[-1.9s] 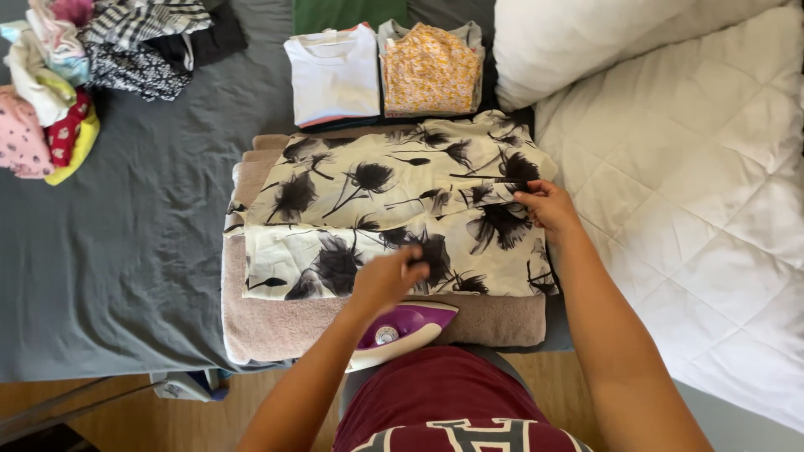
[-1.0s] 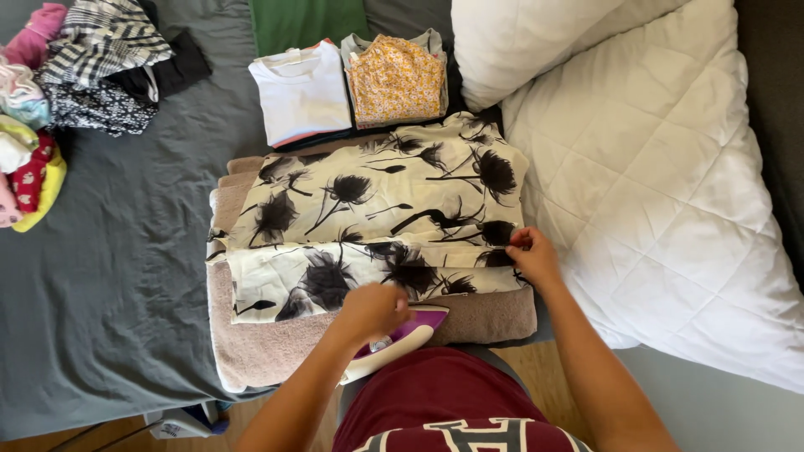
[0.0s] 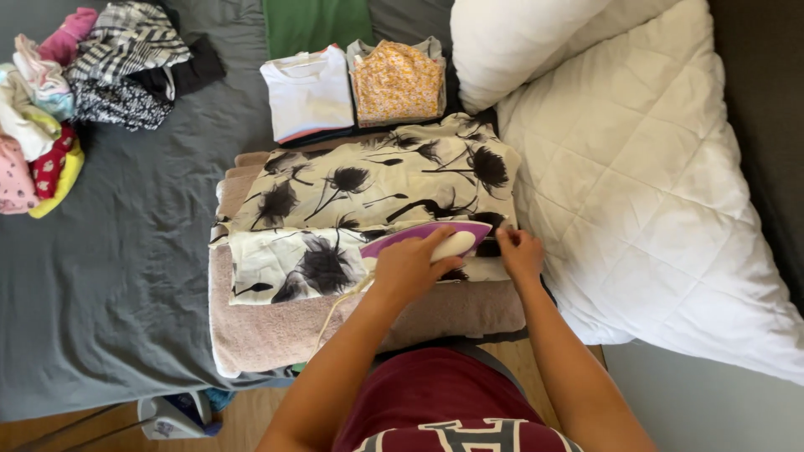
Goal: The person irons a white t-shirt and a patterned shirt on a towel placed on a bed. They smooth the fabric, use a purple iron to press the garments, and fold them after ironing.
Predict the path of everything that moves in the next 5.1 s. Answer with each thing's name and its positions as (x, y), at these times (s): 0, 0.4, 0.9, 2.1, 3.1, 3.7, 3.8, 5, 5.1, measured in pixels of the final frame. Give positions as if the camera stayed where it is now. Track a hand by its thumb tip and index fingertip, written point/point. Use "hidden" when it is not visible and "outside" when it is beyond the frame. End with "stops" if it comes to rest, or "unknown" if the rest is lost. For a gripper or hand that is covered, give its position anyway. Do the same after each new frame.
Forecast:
cream shirt with black flower print: (374, 211) (374, 211) (374, 211) (374, 211) (374, 211) (374, 211) (374, 211) (372, 236) (365, 232)
purple and white iron: (425, 249) (423, 256) (390, 261) (188, 310) (180, 307) stops
left hand: (459, 262)/(452, 232) (463, 257)/(456, 231) (423, 256)/(411, 229) (192, 288)/(174, 283) (266, 299)/(288, 272) (262, 292)/(285, 271) (260, 293)/(285, 272) (276, 223)/(277, 204) (272, 200)/(275, 185)
right hand: (498, 229)/(510, 235) (497, 233)/(502, 234) (453, 241)/(462, 222) (348, 295)/(335, 269) (470, 280)/(445, 257) (483, 265)/(447, 253) (486, 268)/(449, 255) (428, 230)/(432, 219) (434, 198)/(438, 188)

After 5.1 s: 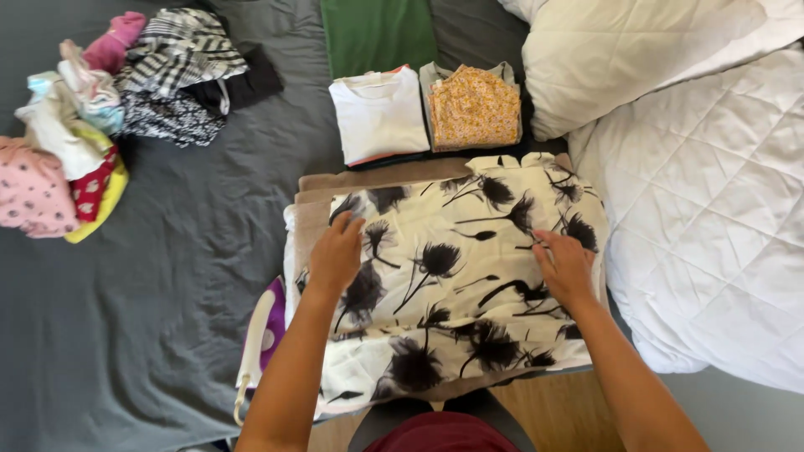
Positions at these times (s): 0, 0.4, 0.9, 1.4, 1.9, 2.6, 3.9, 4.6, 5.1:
cream shirt with black flower print: (452, 274) (449, 285) (451, 303) (458, 302) (458, 307) (458, 300) (458, 295) (455, 277) (475, 291)
left hand: (360, 238)/(363, 222) (350, 223)/(360, 193) (428, 187)/(426, 188) (468, 196)/(461, 198) (472, 205)/(480, 195) (501, 184)/(492, 187) (471, 191)/(484, 181) (345, 215)/(349, 207) (363, 257)/(369, 248)
right hand: (534, 247)/(534, 234) (540, 174)/(539, 168) (547, 179)/(546, 175) (559, 165)/(558, 155) (569, 181)/(553, 181) (540, 197)/(541, 187) (554, 176)/(537, 169) (564, 185)/(570, 169) (608, 252)/(603, 235)

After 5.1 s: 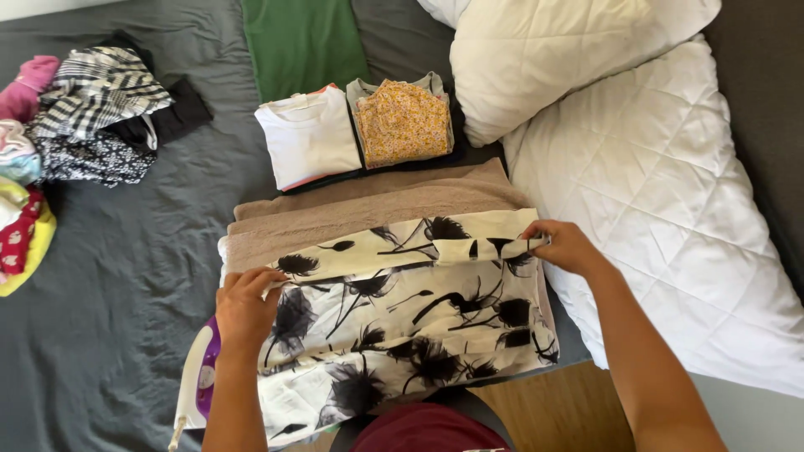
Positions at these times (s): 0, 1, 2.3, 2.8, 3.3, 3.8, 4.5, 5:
cream shirt with black flower print: (404, 308) (414, 342) (416, 324) (403, 322) (409, 331) (397, 329) (391, 309) (396, 308)
left hand: (282, 290)/(285, 281) (269, 350)/(280, 347) (279, 289)/(285, 266) (288, 299)/(280, 289) (303, 299)/(287, 271) (337, 350)/(335, 345) (424, 355)/(409, 334) (443, 339)/(431, 325)
right hand: (530, 256)/(525, 240) (548, 309)/(537, 297) (537, 226)/(545, 227) (537, 232)/(549, 227) (536, 234)/(556, 227) (547, 302)/(537, 290) (553, 341)/(553, 338) (559, 338)/(562, 332)

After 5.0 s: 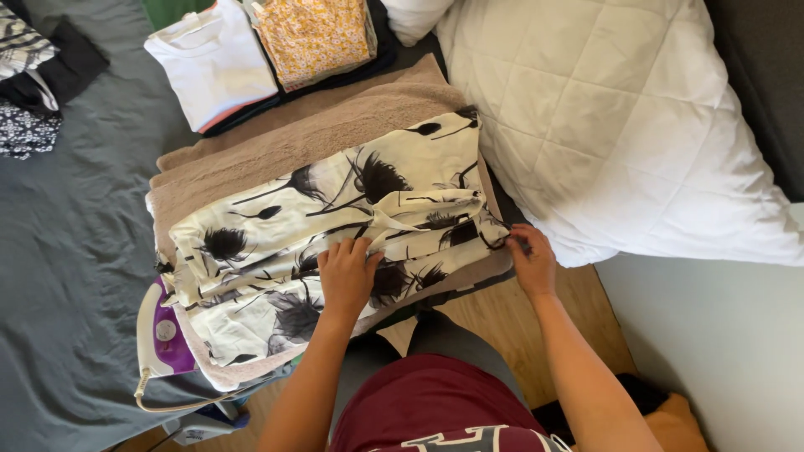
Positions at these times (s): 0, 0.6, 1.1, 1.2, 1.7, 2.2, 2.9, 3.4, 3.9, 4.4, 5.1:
cream shirt with black flower print: (337, 232) (341, 250) (350, 242) (350, 244) (334, 251) (350, 241) stops
purple and white iron: (162, 330) (162, 330) (162, 330) (162, 330) (162, 330) (162, 330) (172, 314) (129, 316) (237, 248) (264, 224) (245, 238)
left hand: (383, 254)/(369, 242) (245, 289)/(242, 284) (233, 295)/(226, 293) (224, 293)/(216, 296) (241, 282)/(238, 266) (235, 271)/(245, 259) (180, 313)/(153, 300) (128, 307)/(97, 305) (255, 245)/(252, 216) (277, 220)/(273, 190) (257, 226)/(247, 200)
right hand: (508, 240)/(510, 233) (387, 254)/(371, 250) (375, 233)/(351, 220) (366, 235)/(344, 224) (379, 238)/(343, 208) (481, 231)/(460, 187) (321, 268)/(294, 250) (292, 281)/(279, 254) (388, 237)/(378, 205) (418, 231)/(415, 191) (404, 237)/(372, 193)

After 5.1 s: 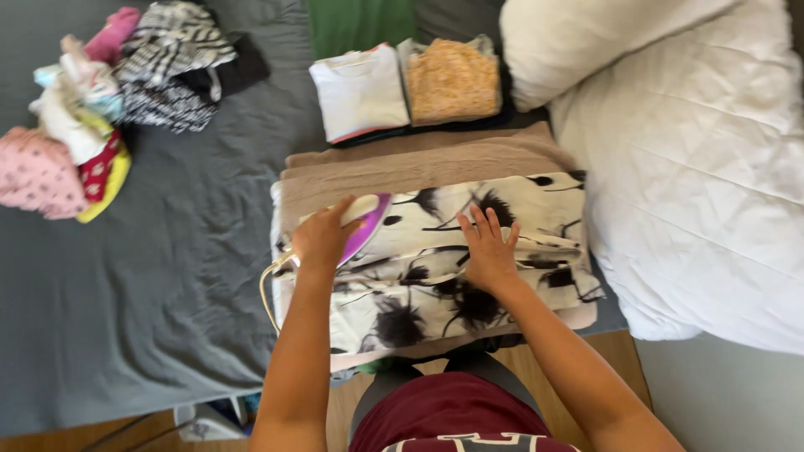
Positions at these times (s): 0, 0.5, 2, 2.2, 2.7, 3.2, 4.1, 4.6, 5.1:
purple and white iron: (349, 231) (244, 274) (236, 298) stops
left hand: (358, 224)/(354, 199) (249, 267)/(231, 256) (317, 252)/(329, 250) (315, 260)/(327, 257) (307, 284)/(318, 280) (321, 288)/(323, 278) (483, 243)/(473, 226) (401, 293)/(401, 281) (327, 314)/(324, 311)
right hand: (483, 262)/(462, 216) (418, 263)/(386, 231) (566, 258)/(558, 248) (569, 261)/(561, 253) (567, 271)/(561, 266) (583, 273)/(565, 256) (558, 241)/(576, 221) (526, 279)/(526, 259) (539, 269)/(550, 247)

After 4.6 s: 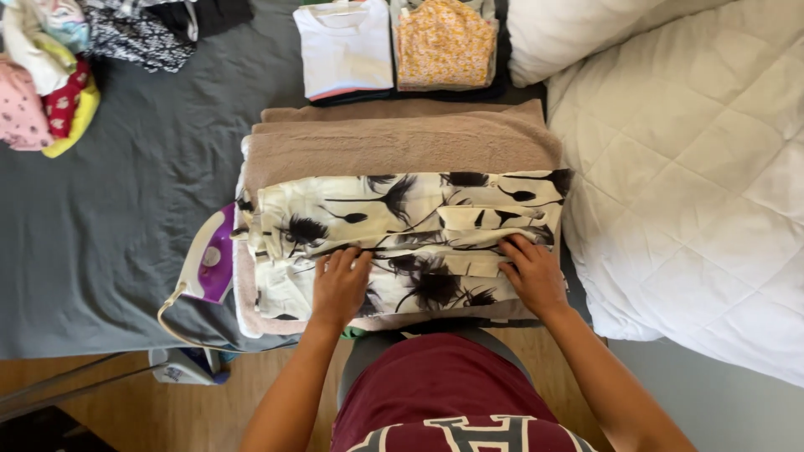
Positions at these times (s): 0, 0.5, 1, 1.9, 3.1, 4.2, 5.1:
cream shirt with black flower print: (408, 245) (407, 242) (401, 245) (401, 240) (383, 230) stops
purple and white iron: (209, 256) (209, 256) (209, 256) (209, 256) (209, 256) (283, 190) (297, 195)
left hand: (368, 265)/(369, 253) (296, 278)/(293, 275) (293, 295)/(296, 285) (263, 242)/(264, 236) (265, 224)/(239, 201) (283, 207)/(275, 162) (313, 186)/(310, 158)
right hand: (498, 263)/(500, 243) (515, 254)/(530, 233) (520, 258)/(535, 248) (530, 222)/(533, 210) (438, 251)/(444, 216) (405, 255)/(435, 230) (395, 255)/(424, 231)

